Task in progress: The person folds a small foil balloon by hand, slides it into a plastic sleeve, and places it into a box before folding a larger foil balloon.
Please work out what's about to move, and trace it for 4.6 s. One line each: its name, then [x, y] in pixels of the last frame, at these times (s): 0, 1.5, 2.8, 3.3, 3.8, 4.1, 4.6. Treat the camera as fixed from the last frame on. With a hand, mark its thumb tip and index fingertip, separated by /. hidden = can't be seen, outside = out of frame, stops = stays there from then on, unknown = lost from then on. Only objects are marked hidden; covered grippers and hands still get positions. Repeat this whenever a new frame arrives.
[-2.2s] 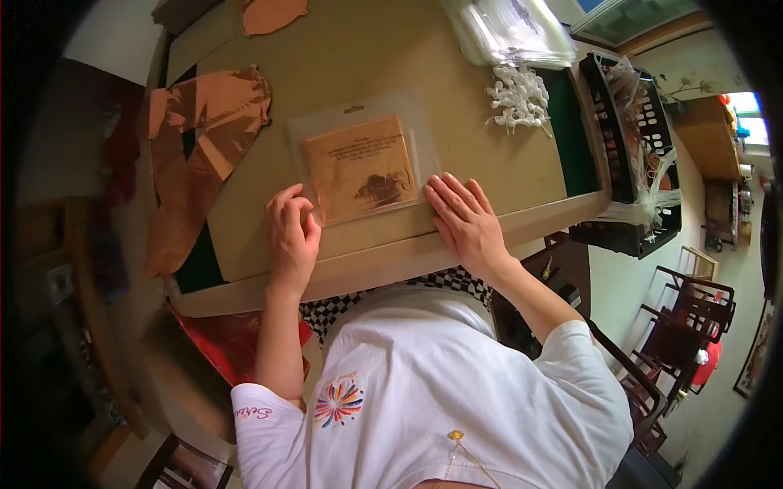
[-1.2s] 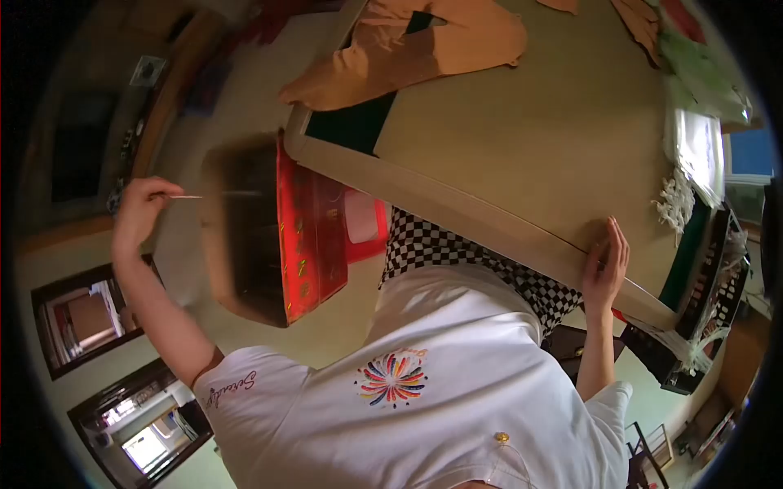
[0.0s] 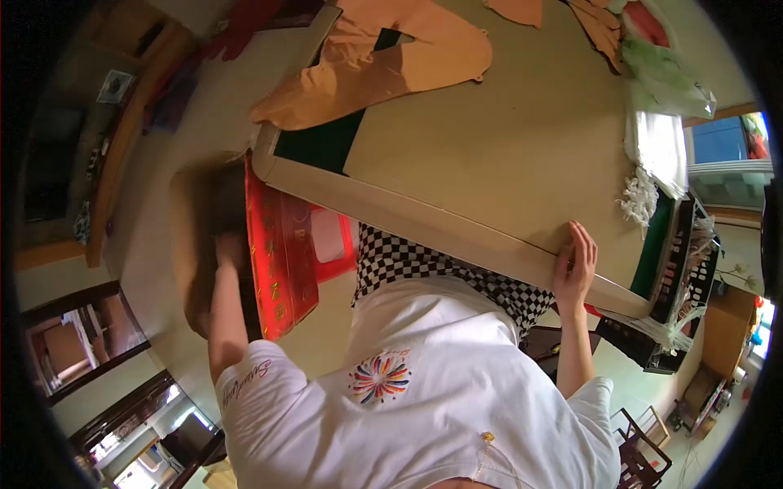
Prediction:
rose-gold foil balloon with triangular hole: [391, 64] [391, 64] [284, 38] outside [503, 141] [526, 121] [548, 115]
left hand: [239, 241]/[236, 239] [268, 22]/[270, 18] [168, 30]/[175, 30] outside [525, 248]/[541, 251] [531, 240]/[548, 218] [508, 174]/[517, 126]
right hand: [570, 249]/[572, 224] [576, 224]/[574, 205] [475, 79]/[472, 66] [479, 80]/[475, 61] [628, 154]/[633, 134] [586, 179]/[593, 152] [587, 153]/[603, 133]

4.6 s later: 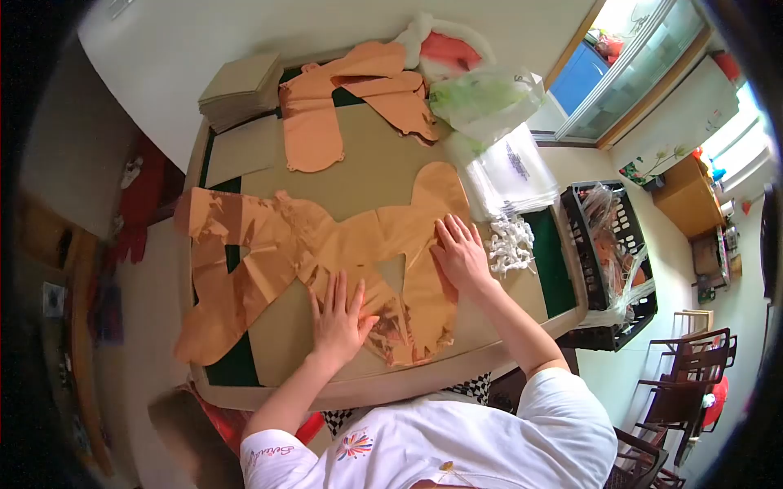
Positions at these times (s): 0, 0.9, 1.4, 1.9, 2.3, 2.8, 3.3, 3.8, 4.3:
rose-gold foil letter balloon: [399, 105] [389, 97] [393, 50] [412, 68] [492, 15] [531, 73] [439, 194] [408, 255] [398, 260]
left hand: [374, 319]/[359, 279] [401, 164]/[394, 141] [412, 154]/[405, 130] [384, 136]/[371, 111] [392, 103]/[382, 88] [402, 109]/[405, 107] [351, 291]/[347, 267] [351, 299]/[345, 278] [380, 315]/[380, 287]
right hand: [434, 250]/[440, 221] [408, 122]/[411, 123] [443, 13]/[447, 15] [459, 42]/[465, 47] [572, 36]/[574, 24] [612, 115]/[626, 115] [435, 286]/[436, 276] [409, 291]/[409, 265] [426, 267]/[426, 243]

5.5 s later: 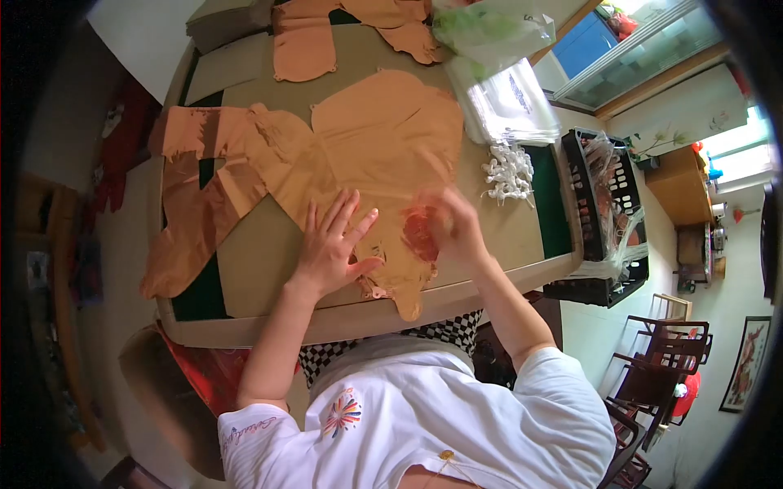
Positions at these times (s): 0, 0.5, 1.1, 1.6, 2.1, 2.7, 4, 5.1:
rose-gold foil letter balloon with long rounded leg: [303, 39] [303, 39] [303, 39] [303, 39] [303, 39] [303, 39] [302, 42] outside
left hand: [380, 262]/[374, 213] [372, 254]/[370, 208] [373, 253]/[370, 207] [371, 250]/[367, 205] [348, 248]/[339, 209] [298, 135]/[297, 116] [304, 78]/[302, 74] [301, 77]/[299, 61]
right hand: [421, 227]/[415, 214] [481, 290]/[482, 279] [487, 260]/[491, 252] [463, 274]/[467, 266] [422, 280]/[406, 266] [363, 129]/[362, 98] [311, 59]/[309, 58] outside

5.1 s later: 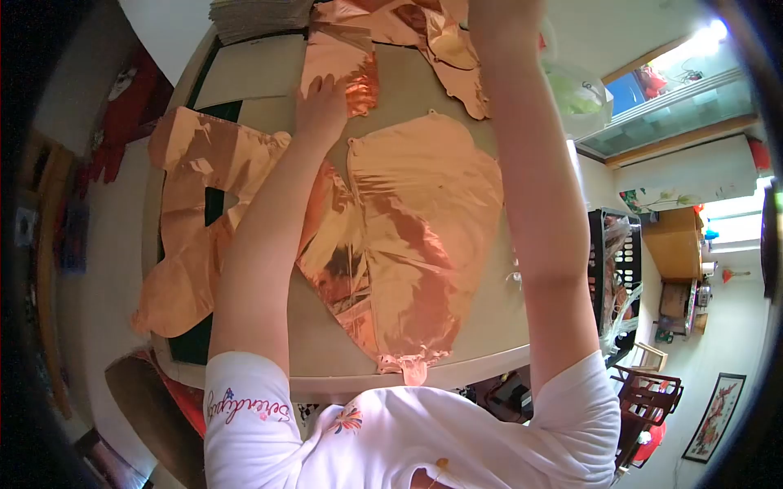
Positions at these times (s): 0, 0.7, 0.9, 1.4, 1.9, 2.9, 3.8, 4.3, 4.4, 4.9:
rose-gold foil letter balloon with long rounded leg: [398, 22] [638, 165] [640, 253] [613, 345] [589, 235] [418, 255] [418, 269] stops
left hand: [337, 101]/[337, 81] [434, 39]/[423, 32] [462, 165]/[423, 164] [552, 264]/[517, 231] [697, 248]/[667, 182] [370, 319]/[370, 284] [343, 307]/[347, 280] [373, 307]/[373, 276] [406, 309]/[411, 276] [404, 297]/[414, 267]

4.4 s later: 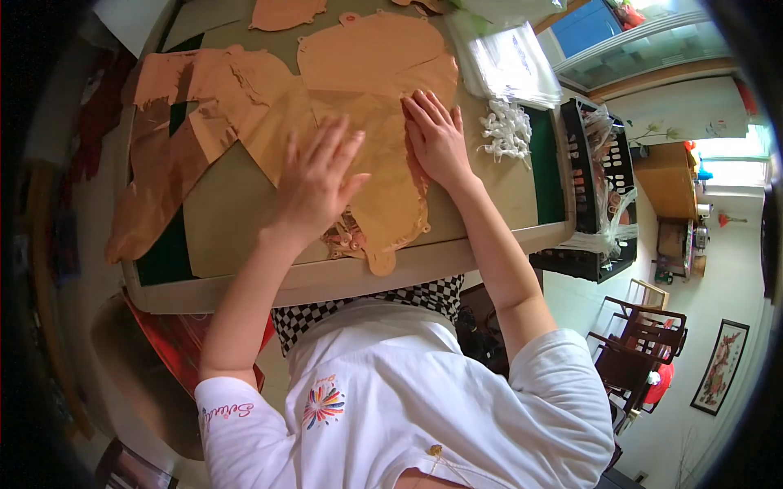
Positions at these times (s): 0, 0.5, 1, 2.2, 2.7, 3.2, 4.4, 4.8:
left hand: [360, 174]/[359, 132] [362, 172]/[367, 136] [354, 156]/[351, 119] unknown

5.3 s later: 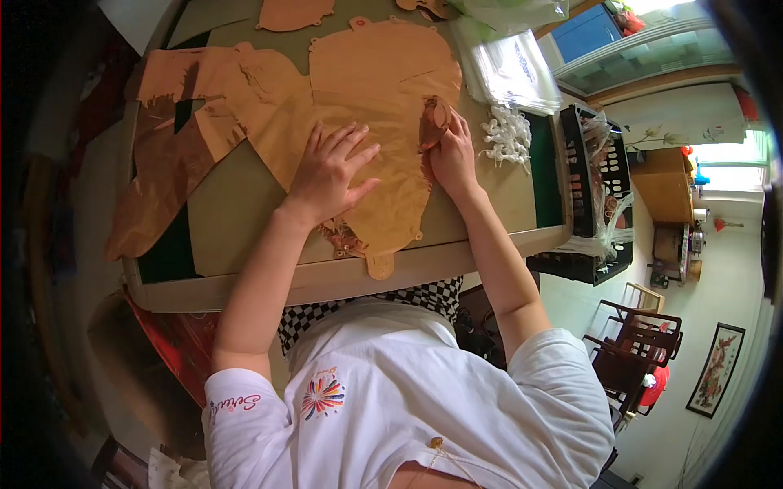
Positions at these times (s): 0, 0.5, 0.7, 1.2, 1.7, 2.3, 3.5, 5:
right hand: [432, 143]/[429, 116] [422, 135]/[422, 111] [420, 137]/[419, 115] [420, 138]/[414, 116] [422, 137]/[412, 116] [422, 137]/[412, 115] [425, 137]/[415, 118] [401, 146]/[395, 117]

